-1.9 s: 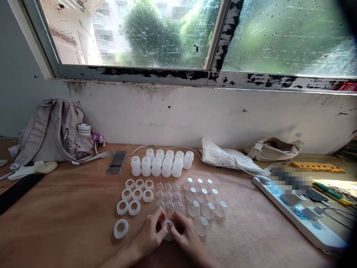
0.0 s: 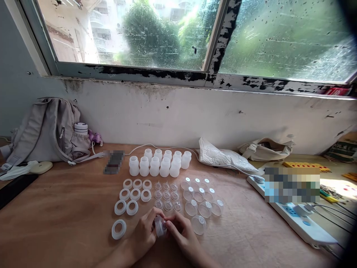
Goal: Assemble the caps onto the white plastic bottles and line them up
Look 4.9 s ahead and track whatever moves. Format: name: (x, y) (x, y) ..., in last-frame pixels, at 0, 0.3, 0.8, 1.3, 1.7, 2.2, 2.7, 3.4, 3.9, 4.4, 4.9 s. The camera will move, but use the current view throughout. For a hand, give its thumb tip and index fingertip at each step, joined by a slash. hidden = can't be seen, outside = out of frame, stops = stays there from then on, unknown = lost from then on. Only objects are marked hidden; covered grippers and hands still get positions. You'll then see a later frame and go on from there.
white screw ring with clear nipple: (160, 226) (164, 227) (161, 220) (162, 227) (162, 229) (174, 213) (172, 222) (172, 225) (171, 214) (180, 225) (181, 223)
white plastic bottle: (134, 167) (134, 167) (134, 167) (134, 167) (133, 167) (153, 216) (155, 228) (155, 228) (159, 233) (166, 246) (168, 235)
left hand: (159, 224)/(164, 222) (161, 222)/(165, 221) (166, 229)/(167, 218) (135, 169)/(130, 158) (136, 165)/(130, 158) (153, 225)/(155, 206) (159, 235)/(164, 213) (159, 238)/(164, 214) (166, 238)/(170, 223) (176, 256)/(179, 238) (179, 250)/(179, 228)
right hand: (167, 221)/(165, 223) (170, 217)/(170, 224) (171, 217)/(170, 224) (169, 221)/(172, 229) (168, 221)/(171, 229) (184, 213)/(183, 214) (179, 213)/(184, 225) (178, 217)/(187, 230) (179, 227)/(174, 205) (174, 225)/(169, 210) (169, 218)/(171, 218)

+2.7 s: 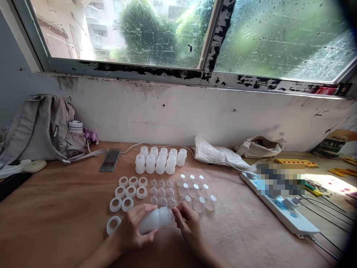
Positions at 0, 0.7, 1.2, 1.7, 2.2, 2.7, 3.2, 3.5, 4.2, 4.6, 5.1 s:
white screw ring with clear nipple: (166, 216) (166, 219) (165, 209) (173, 221) (174, 221) (169, 208) (164, 212) (162, 209) (163, 205) (166, 215) (169, 223)
white plastic bottle: (150, 222) (149, 223) (153, 227) (159, 239) (162, 229) (156, 212) (152, 214) (151, 213) (151, 210) (154, 218) (154, 226)
clear dome cap: (193, 218) (193, 218) (193, 218) (193, 218) (193, 218) (193, 218) (188, 218) (195, 201) (176, 200) (174, 213) (176, 224)
left hand: (153, 229)/(158, 208) (153, 231)/(158, 209) (159, 231)/(164, 217) (168, 247)/(172, 231) (171, 242)/(172, 222) (163, 221)/(162, 201) (156, 222)/(156, 203) (155, 220)/(154, 203) (155, 218)/(153, 201) (155, 225)/(158, 205) (154, 234)/(161, 212)
right hand: (173, 208)/(177, 219) (172, 211)/(180, 223) (172, 221)/(167, 199) (166, 218)/(162, 204) (162, 212)/(164, 212) (192, 212)/(190, 208) (194, 220)/(187, 211) (191, 199)/(191, 196) (175, 200)/(177, 203) (170, 201)/(169, 211) (175, 211)/(170, 219)

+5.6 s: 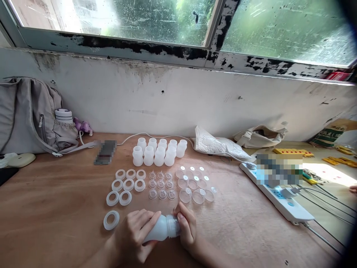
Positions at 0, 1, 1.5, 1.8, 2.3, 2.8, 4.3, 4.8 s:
white screw ring with clear nipple: (172, 226) (147, 178) (120, 150) (125, 149) stops
white plastic bottle: (157, 229) (143, 194) (122, 159) (126, 159) stops
clear dome cap: (178, 226) (148, 171) (119, 144) (124, 145) stops
white screw ring: (111, 220) (111, 220) (111, 220) (111, 220) (111, 220) (116, 219) (155, 205) (154, 208)
clear silicone nipple: (171, 194) (171, 194) (171, 194) (171, 194) (171, 194) (172, 196) (162, 203) (161, 205)
left hand: (153, 236)/(162, 214) (143, 198)/(143, 183) (126, 160)/(121, 153) (128, 161)/(125, 153) (120, 182)/(121, 173) (119, 223)/(125, 206) (161, 211)/(162, 195) (157, 212)/(162, 198)
right hand: (177, 214)/(175, 222) (173, 198)/(166, 204) (165, 202)/(165, 209) (164, 203)/(166, 211) (171, 201)/(168, 196) (174, 199)/(170, 194) (167, 218)/(161, 204) (160, 223)/(157, 204)

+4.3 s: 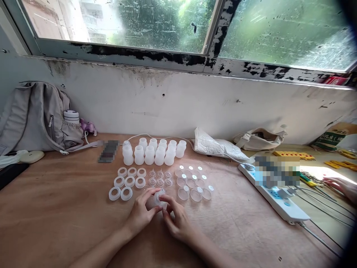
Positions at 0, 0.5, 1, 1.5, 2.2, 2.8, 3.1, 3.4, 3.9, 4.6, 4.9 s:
white screw ring: (155, 200) (153, 203) (158, 201) (160, 203) (160, 207) (160, 197) (160, 198) (161, 198) (161, 198) (161, 201) (160, 203)
left hand: (160, 206)/(162, 191) (156, 206)/(161, 193) (160, 204)/(162, 191) (159, 201)/(163, 196) (159, 204)/(159, 205) (159, 198)/(160, 194) (158, 202)/(161, 194) (158, 202)/(160, 195) (157, 202)/(160, 195) (160, 201)/(161, 198) (160, 199)/(160, 203)
right hand: (166, 212)/(160, 199) (159, 216)/(156, 198) (168, 202)/(164, 198) (163, 202)/(160, 198) (162, 202)/(161, 206) (162, 199)/(161, 196) stops

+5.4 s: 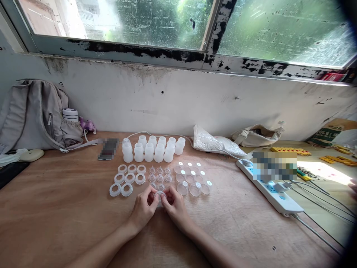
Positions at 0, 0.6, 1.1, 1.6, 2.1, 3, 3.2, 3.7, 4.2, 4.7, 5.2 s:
white screw ring: (160, 198) (161, 196) (160, 196) (159, 197) (156, 198) (162, 188) (160, 190) (161, 190) (160, 191) (168, 185) (162, 190)
clear silicone nipple: (160, 199) (161, 197) (160, 197) (159, 199) (159, 199) (167, 189) (166, 191) (166, 191) (166, 192) (174, 186) (168, 189)
white plastic bottle: (139, 153) (139, 153) (139, 153) (139, 153) (139, 153) (139, 153) (139, 154) (137, 179) (142, 195) (153, 190) (148, 194)
left hand: (159, 195)/(158, 198) (160, 198)/(160, 196) (158, 197)/(159, 194) (157, 197)/(158, 195) (156, 196)/(158, 191) (141, 155)/(140, 149) (139, 152)/(138, 148) (132, 178)/(134, 175) (140, 199)/(135, 179) (151, 196)/(152, 178) (147, 200)/(153, 183)
right hand: (161, 195)/(163, 198) (163, 196)/(164, 197) (163, 197)/(163, 198) (162, 199)/(161, 199) (163, 193)/(162, 192) (171, 189)/(171, 190) (169, 191)/(169, 193) (169, 191)/(169, 193) (169, 191)/(168, 193) (177, 186)/(177, 186) (173, 189)/(170, 190)

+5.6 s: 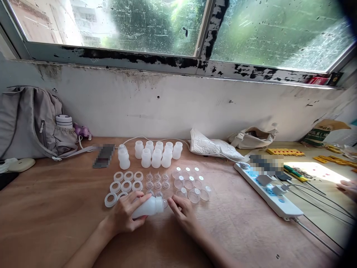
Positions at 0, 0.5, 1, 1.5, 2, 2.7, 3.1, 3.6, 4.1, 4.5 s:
white screw ring: (160, 205) (162, 201) (170, 203) (152, 190) (144, 180) (151, 187) (155, 189) (159, 197) (161, 202) (163, 213)
clear silicone nipple: (165, 204) (168, 198) (174, 200) (155, 187) (148, 174) (156, 183) (159, 186) (165, 193) (167, 199) (170, 213)
white plastic bottle: (144, 208) (150, 210) (158, 219) (141, 204) (135, 194) (141, 197) (144, 199) (146, 204) (147, 209) (148, 217)
clear dome cap: (182, 194) (182, 194) (182, 194) (182, 194) (182, 194) (182, 194) (182, 194) (172, 192) (169, 198) (171, 213)
left hand: (142, 214)/(151, 195) (154, 219)/(157, 202) (166, 235)/(167, 217) (145, 206)/(144, 189) (142, 197)/(136, 182) (145, 201)/(142, 186) (147, 204)/(144, 188) (149, 209)/(149, 191) (149, 215)/(152, 195) (150, 225)/(157, 203)
right hand: (168, 200)/(177, 213) (166, 206)/(162, 196) (161, 200)/(162, 201) (143, 185)/(146, 186) (159, 188)/(159, 189) (173, 187)/(171, 186) (186, 195)/(180, 189) (170, 190)/(172, 191) (171, 189)/(170, 196) (167, 192)/(161, 206)

